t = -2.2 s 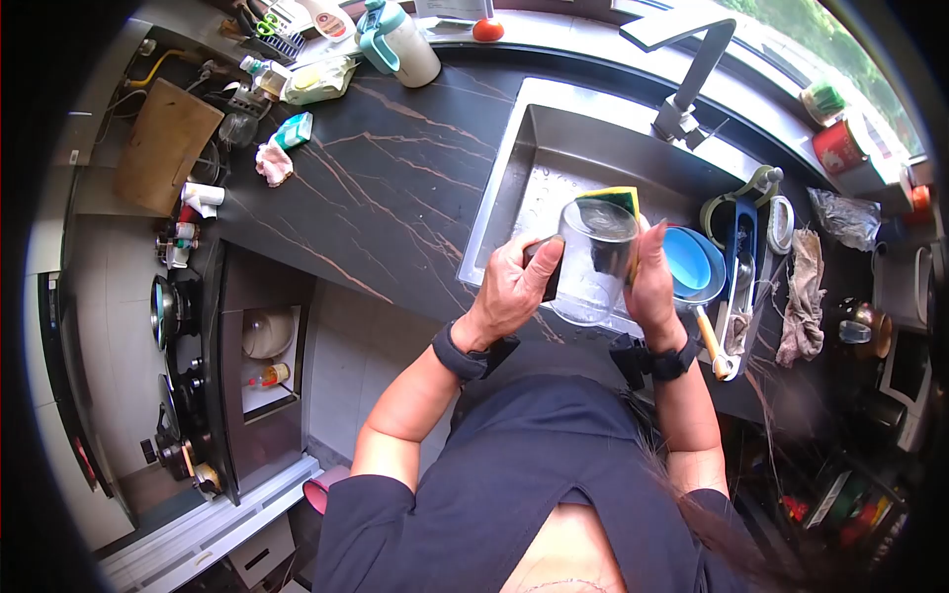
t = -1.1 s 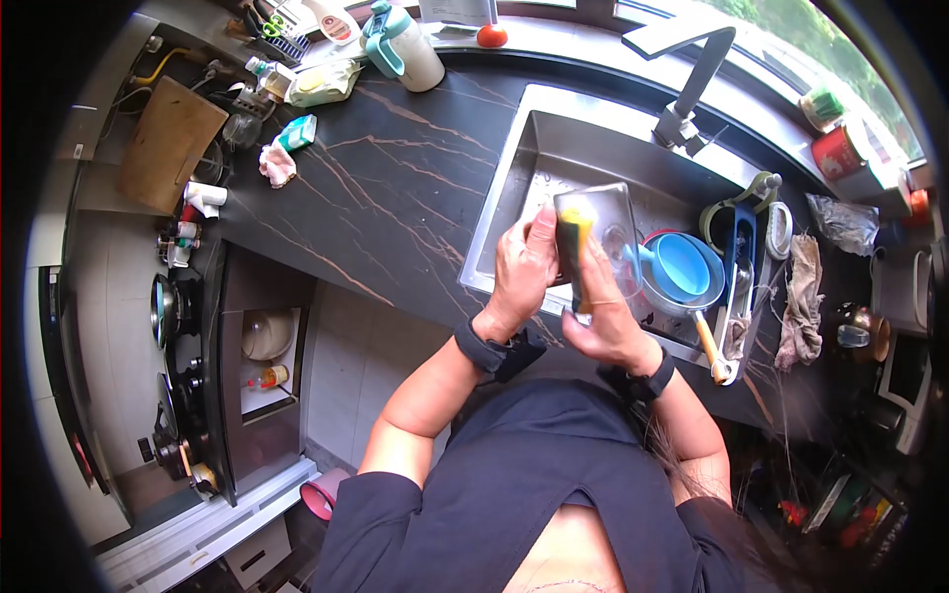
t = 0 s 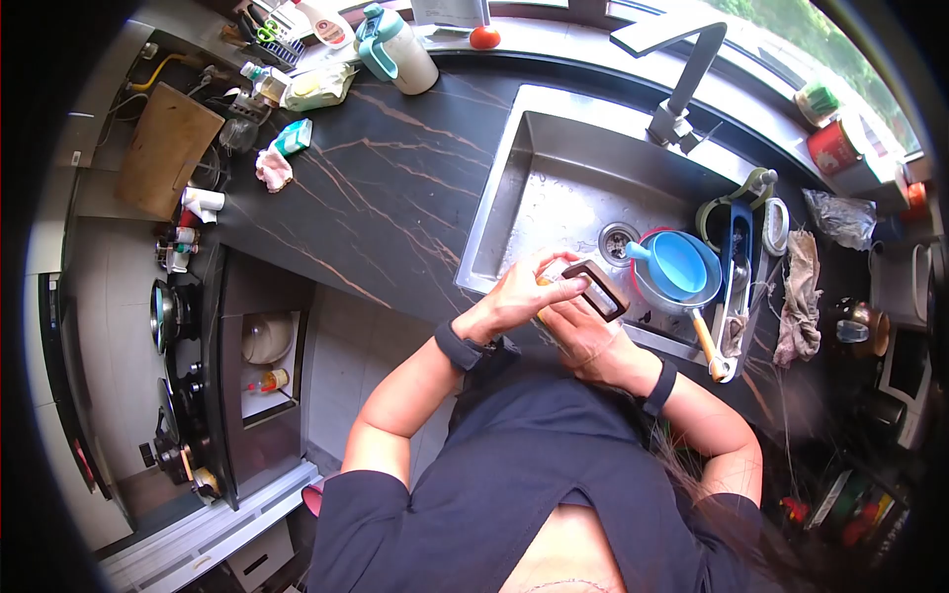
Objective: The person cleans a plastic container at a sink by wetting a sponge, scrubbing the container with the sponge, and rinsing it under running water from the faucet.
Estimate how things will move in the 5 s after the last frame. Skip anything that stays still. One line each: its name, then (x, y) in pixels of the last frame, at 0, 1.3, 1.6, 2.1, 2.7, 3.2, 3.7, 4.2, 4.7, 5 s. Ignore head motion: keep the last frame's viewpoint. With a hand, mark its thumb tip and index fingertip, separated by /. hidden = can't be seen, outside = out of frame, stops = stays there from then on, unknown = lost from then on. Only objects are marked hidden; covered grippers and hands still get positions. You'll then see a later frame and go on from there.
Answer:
clear mug with brown handle: (584, 291) (591, 269) (576, 259) (584, 269) (579, 270) (589, 286) (587, 277) (578, 277) (578, 291) (575, 282)
yellow and green sponge: (552, 316) (570, 295) (604, 281) (581, 296) (582, 294) (572, 313) (589, 289) (623, 283) (584, 299) (575, 286)
left hand: (582, 288)/(581, 259) (566, 289)/(567, 220) (572, 273)/(552, 211) (571, 294)/(562, 220) (562, 262)/(567, 246) (562, 264)/(575, 260) (567, 279)/(563, 224) (571, 277)/(557, 215) (554, 255)/(574, 259) (543, 236)/(566, 248)
right hand: (568, 343)/(540, 311) (575, 340)/(556, 289) (582, 292)/(581, 268) (567, 330)/(558, 272) (569, 315)/(559, 281) (558, 349)/(545, 299) (571, 313)/(565, 263) (604, 276)/(595, 265) (583, 314)/(567, 288) (596, 315)/(563, 262)

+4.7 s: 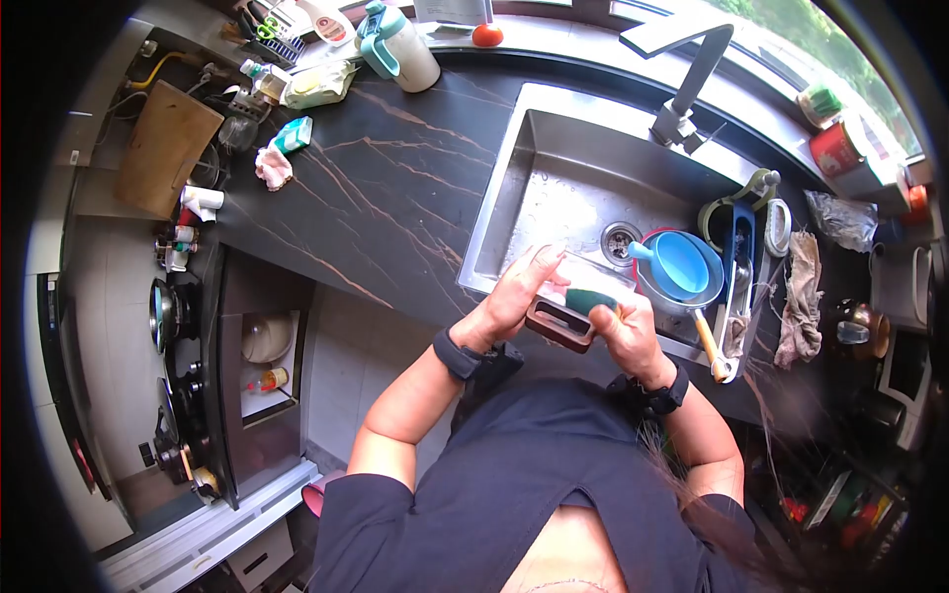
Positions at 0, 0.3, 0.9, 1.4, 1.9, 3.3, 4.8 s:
clear mug with brown handle: (584, 292) (581, 284) (595, 271) (592, 272) (606, 272) (588, 247) (576, 246)
yellow and green sponge: (590, 301) (582, 288) (622, 294) (615, 294) (585, 293) (574, 260) (590, 279)
left hand: (560, 257)/(579, 260) (548, 236)/(571, 249) (572, 269)/(563, 227) (587, 270)/(587, 262) (590, 281)/(592, 252) (576, 264)/(577, 226) (563, 241)/(584, 239)
right hand: (589, 316)/(572, 290) (604, 318)/(569, 264) (607, 280)/(603, 257) (598, 285)/(590, 261) (587, 330)/(572, 279) (570, 298)/(565, 258) (563, 285)/(570, 263)

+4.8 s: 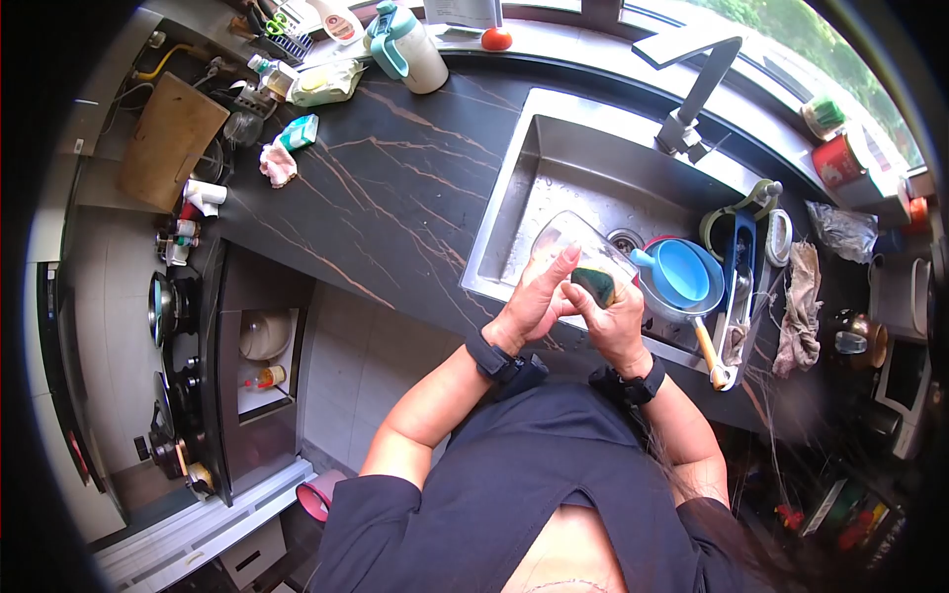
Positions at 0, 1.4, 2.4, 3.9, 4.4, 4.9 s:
clear mug with brown handle: (581, 252) (582, 299) (595, 232) (613, 158) (616, 176) (603, 165)
yellow and green sponge: (595, 285) (565, 252) (620, 226) (722, 143) (620, 159) (624, 174)
flat steel swivel faucet: (707, 73) (707, 73) (707, 73) (682, 72) (687, 53) (687, 53)
left hand: (569, 247)/(589, 245) (596, 335)/(586, 253) (601, 262)/(600, 191) (622, 189)/(599, 135) (629, 205)/(617, 150) (624, 186)/(596, 146)
right hand: (568, 291)/(575, 268) (584, 275)/(582, 239) (627, 231)/(625, 209) (724, 138)/(729, 127) (628, 151)/(624, 146) (637, 164)/(617, 160)

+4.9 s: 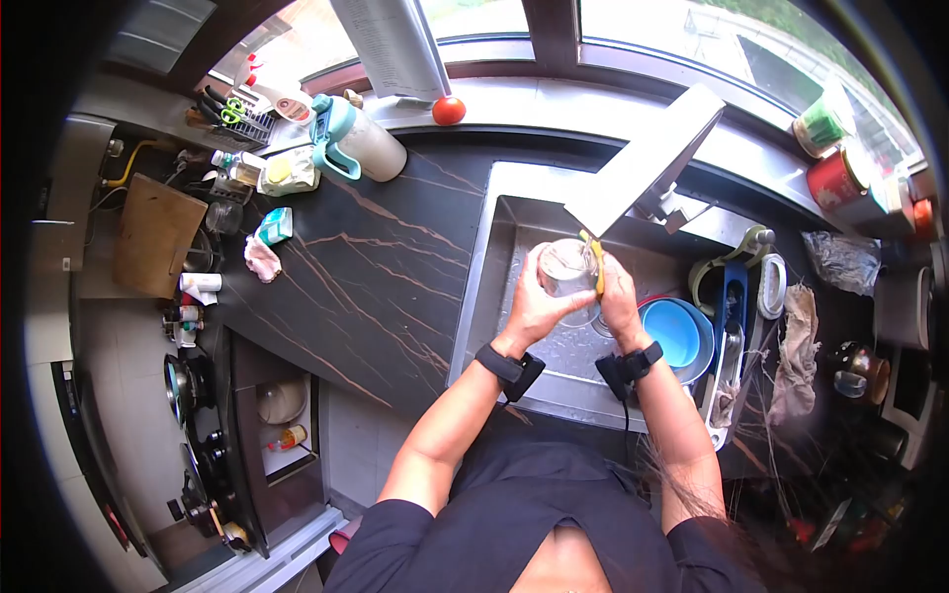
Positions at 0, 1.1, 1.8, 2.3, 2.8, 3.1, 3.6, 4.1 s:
clear mug with brown handle: (568, 268) (565, 280) (575, 285) (577, 263) (570, 256) (586, 261) (576, 273) (572, 284)
yellow and green sponge: (596, 262) (750, 312) (754, 354) stops
left hand: (590, 295)/(559, 247) (532, 268)/(580, 289) (538, 274)/(550, 292) (441, 340)/(454, 334) (454, 364)/(468, 359) (471, 363)/(481, 359) (474, 371)/(481, 365) (462, 376)/(470, 370)
right hand: (606, 256)/(586, 250) (752, 312)/(763, 303) (584, 325)/(600, 305) (573, 279)/(572, 286) (579, 262)/(573, 280) (582, 284)/(587, 302) (587, 292)/(586, 304) (575, 302)/(574, 307)

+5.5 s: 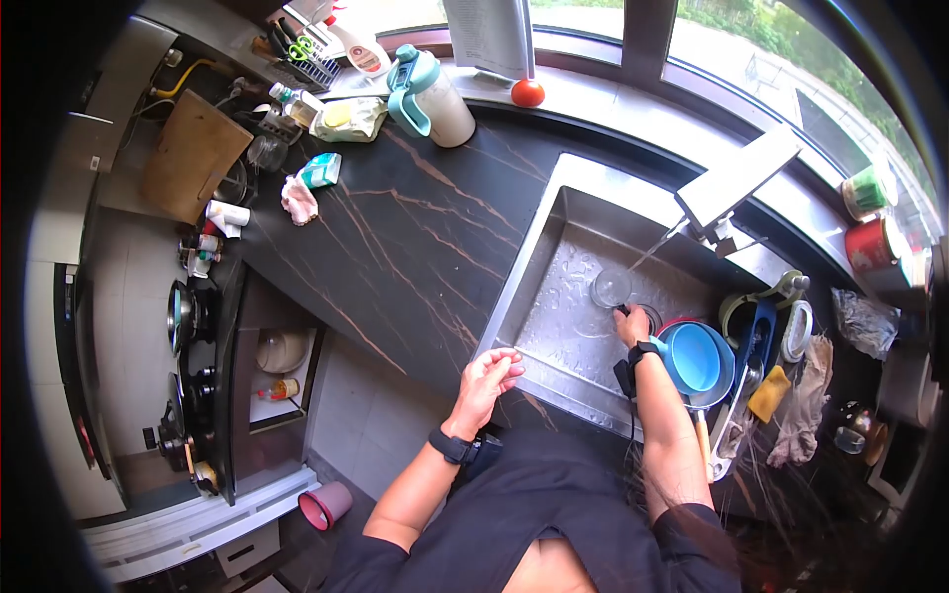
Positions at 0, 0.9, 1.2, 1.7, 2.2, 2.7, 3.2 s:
clear mug with brown handle: (612, 289) (626, 263) (611, 251) (648, 277) (639, 261) (618, 260) (632, 246)
left hand: (507, 356)/(514, 351) (517, 357)/(524, 353) (518, 357)/(525, 353) (526, 357)/(534, 353) unknown
right hand: (612, 314)/(623, 309) (633, 286)/(622, 290) (636, 269)/(630, 270) (658, 307)/(668, 297) (665, 283)/(660, 282) (647, 280)/(636, 288) (656, 277)/(642, 275)

